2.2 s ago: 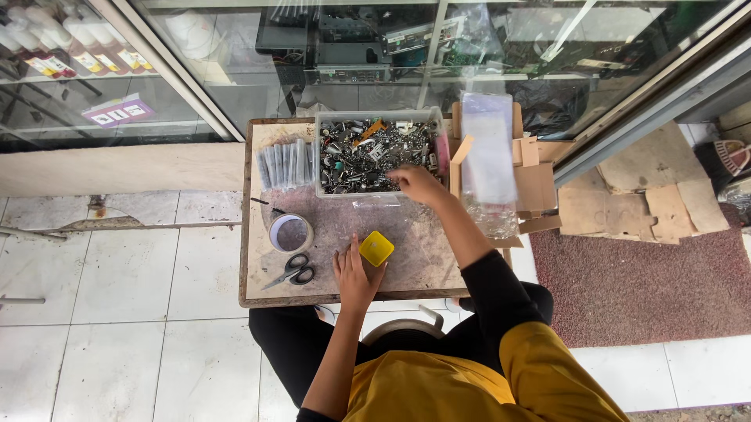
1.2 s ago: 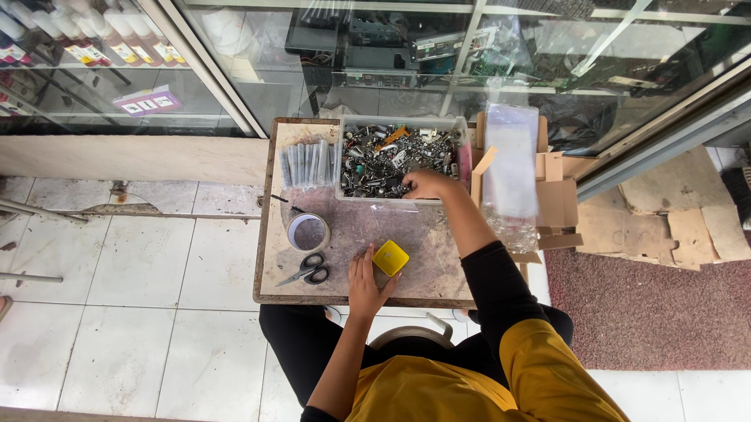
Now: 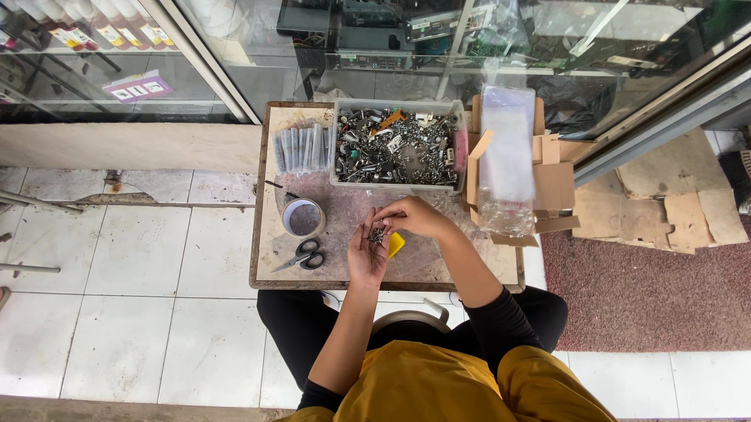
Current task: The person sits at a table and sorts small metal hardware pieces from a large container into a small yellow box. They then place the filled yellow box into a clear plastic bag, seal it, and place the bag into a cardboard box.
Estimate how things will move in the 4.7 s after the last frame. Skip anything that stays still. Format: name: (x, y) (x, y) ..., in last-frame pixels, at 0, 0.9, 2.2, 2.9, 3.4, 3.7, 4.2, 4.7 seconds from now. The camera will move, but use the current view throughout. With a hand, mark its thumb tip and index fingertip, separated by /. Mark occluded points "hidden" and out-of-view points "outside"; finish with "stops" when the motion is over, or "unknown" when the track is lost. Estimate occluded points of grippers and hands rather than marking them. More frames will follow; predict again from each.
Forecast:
handful of small metal screws: (377, 236) (362, 248) (362, 252) (364, 254) (355, 255) (355, 254) (359, 252) (363, 252)
left hand: (362, 227)/(372, 211) (360, 239)/(353, 220) (354, 246)/(361, 229) (360, 256)/(363, 231) (347, 244)/(354, 223) (344, 244)/(353, 223) (343, 243)/(356, 222) (346, 246)/(360, 225)
right hand: (386, 220)/(373, 216) (366, 243)/(362, 237) (378, 236)/(374, 229) (366, 246)/(365, 244) (382, 235)/(379, 231) (387, 238)/(384, 233) (371, 250)/(368, 241) (374, 244)/(371, 240)

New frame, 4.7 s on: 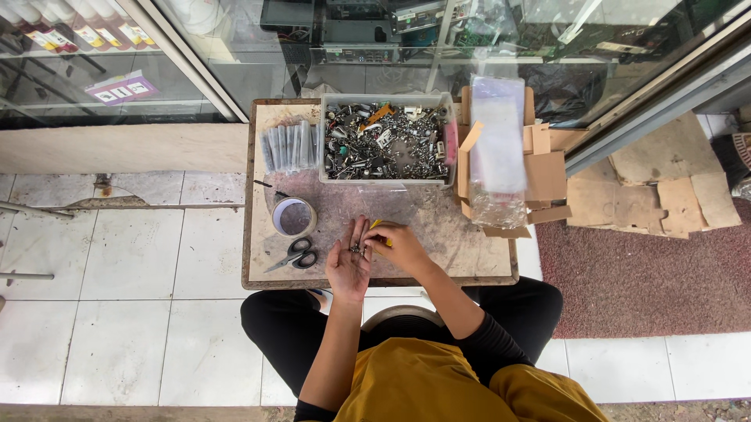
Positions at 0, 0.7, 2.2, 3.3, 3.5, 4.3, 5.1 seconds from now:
left hand: (339, 243)/(353, 221) (333, 243)/(347, 218) (332, 242)/(344, 219) (341, 245)/(369, 227) (334, 247)/(362, 226) (338, 245)/(365, 224) (333, 244)/(346, 222)
right hand: (367, 241)/(364, 237) (363, 250)/(361, 246) (386, 234)/(384, 224) (373, 243)/(370, 235) (382, 238)/(381, 229) (366, 253)/(368, 248) (362, 254)/(360, 251)

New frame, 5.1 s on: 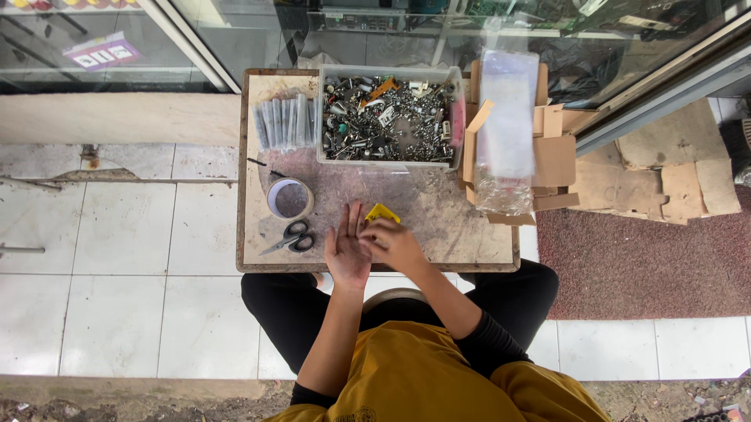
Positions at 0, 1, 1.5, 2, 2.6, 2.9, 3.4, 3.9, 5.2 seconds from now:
few small metal screws: hidden (415, 150) (364, 221) (359, 238) (350, 239) (350, 239) (349, 240) hidden hidden
left hand: (332, 228)/(346, 205) (326, 248)/(319, 227) (349, 219)/(363, 203) (348, 226)/(362, 208) (336, 230)/(350, 210) (336, 230)/(350, 210) (337, 230)/(350, 210) (331, 224)/(355, 212) (384, 225)/(360, 196)
right hand: (361, 239)/(359, 236) (411, 149)/(409, 144) (367, 220)/(360, 212) (373, 217)/(364, 210) (383, 217)/(376, 202) (383, 215)/(376, 203) (388, 213)/(374, 205) (357, 241)/(349, 231) (391, 146)/(399, 152)

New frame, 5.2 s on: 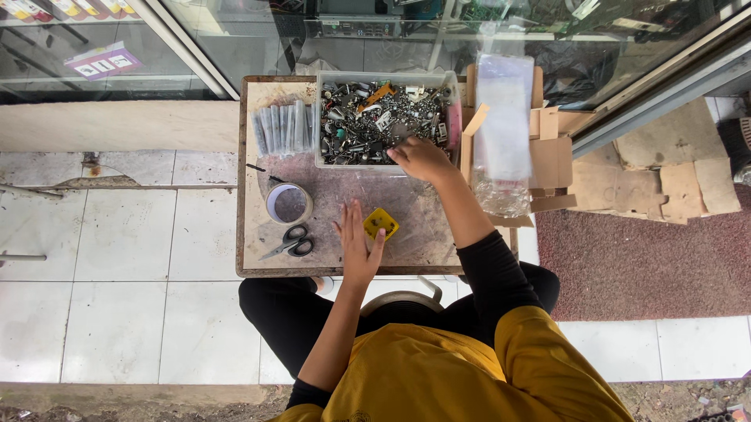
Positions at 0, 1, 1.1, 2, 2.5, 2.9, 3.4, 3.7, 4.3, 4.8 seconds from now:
handful of small metal screws: hidden (400, 158) (403, 157) (365, 194) (358, 211) (356, 209) (359, 216) stops
left hand: (382, 229)/(358, 199) (390, 237)/(366, 211) (389, 233)/(362, 206) (352, 178)/(362, 165) (346, 198)/(356, 179) (347, 201)/(354, 177) (345, 201)/(355, 178) (345, 203)/(356, 182) (352, 204)/(358, 184) (350, 206)/(362, 185)
right hand: (389, 150)/(396, 156) (396, 163)/(395, 161) (396, 162)/(397, 159) (374, 185)/(359, 181) (372, 214)/(372, 210) (369, 213)/(374, 205) (359, 226)/(361, 212) (360, 213)/(358, 210) (364, 217)/(367, 211) (387, 181)/(384, 176)

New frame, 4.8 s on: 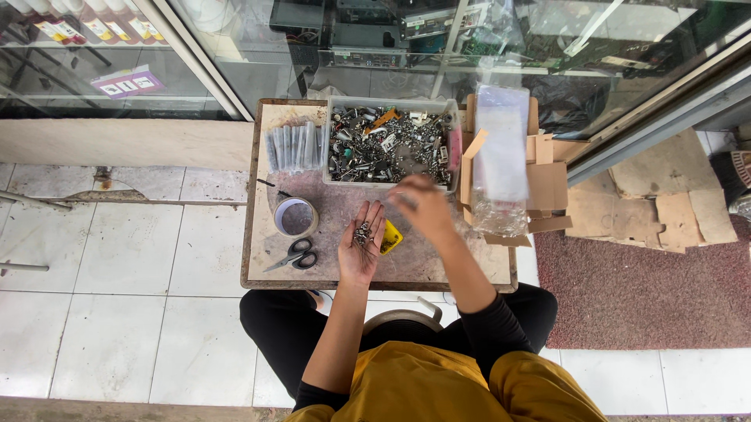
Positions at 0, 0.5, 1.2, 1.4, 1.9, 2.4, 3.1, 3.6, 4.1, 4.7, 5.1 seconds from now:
handful of small metal screws: (363, 234) (363, 237) (361, 244) (360, 245) (352, 248) (349, 249) (358, 250) (354, 252) (356, 249) (365, 248) (366, 247)
left hand: (354, 222)/(366, 203) (353, 224)/(367, 206) (352, 227)/(369, 212) (351, 229)/(367, 213) (345, 233)/(359, 216) (340, 234)/(354, 216) (347, 238)/(363, 224) (353, 236)/(363, 220) (353, 236)/(363, 219) (369, 238)/(370, 218) (372, 236)/(371, 215)
right hand: (391, 198)/(388, 194) (385, 198)/(382, 194) (367, 236)/(365, 230) (371, 233)/(367, 225) (384, 231)/(382, 222) (389, 228)/(386, 223) (364, 242)/(364, 241) (399, 198)/(397, 193) (387, 231)/(387, 225) (408, 190)/(410, 183) (411, 195)/(409, 186)

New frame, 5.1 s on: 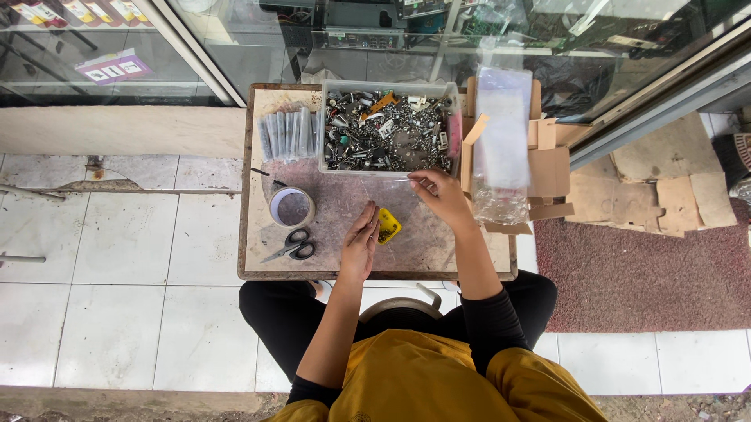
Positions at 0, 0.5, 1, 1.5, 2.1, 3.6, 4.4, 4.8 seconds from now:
left hand: (372, 226)/(370, 205) (368, 224)/(363, 200) (360, 228)/(358, 202) (363, 227)/(361, 202) (348, 222)/(360, 202) (339, 226)/(365, 204) stops
right hand: (411, 184)/(409, 175) (383, 225)/(380, 220) (377, 229)/(380, 228) (376, 235)/(379, 234) (367, 239)/(366, 233) (362, 247)/(361, 232) (387, 226)/(384, 218) (370, 236)/(370, 231)

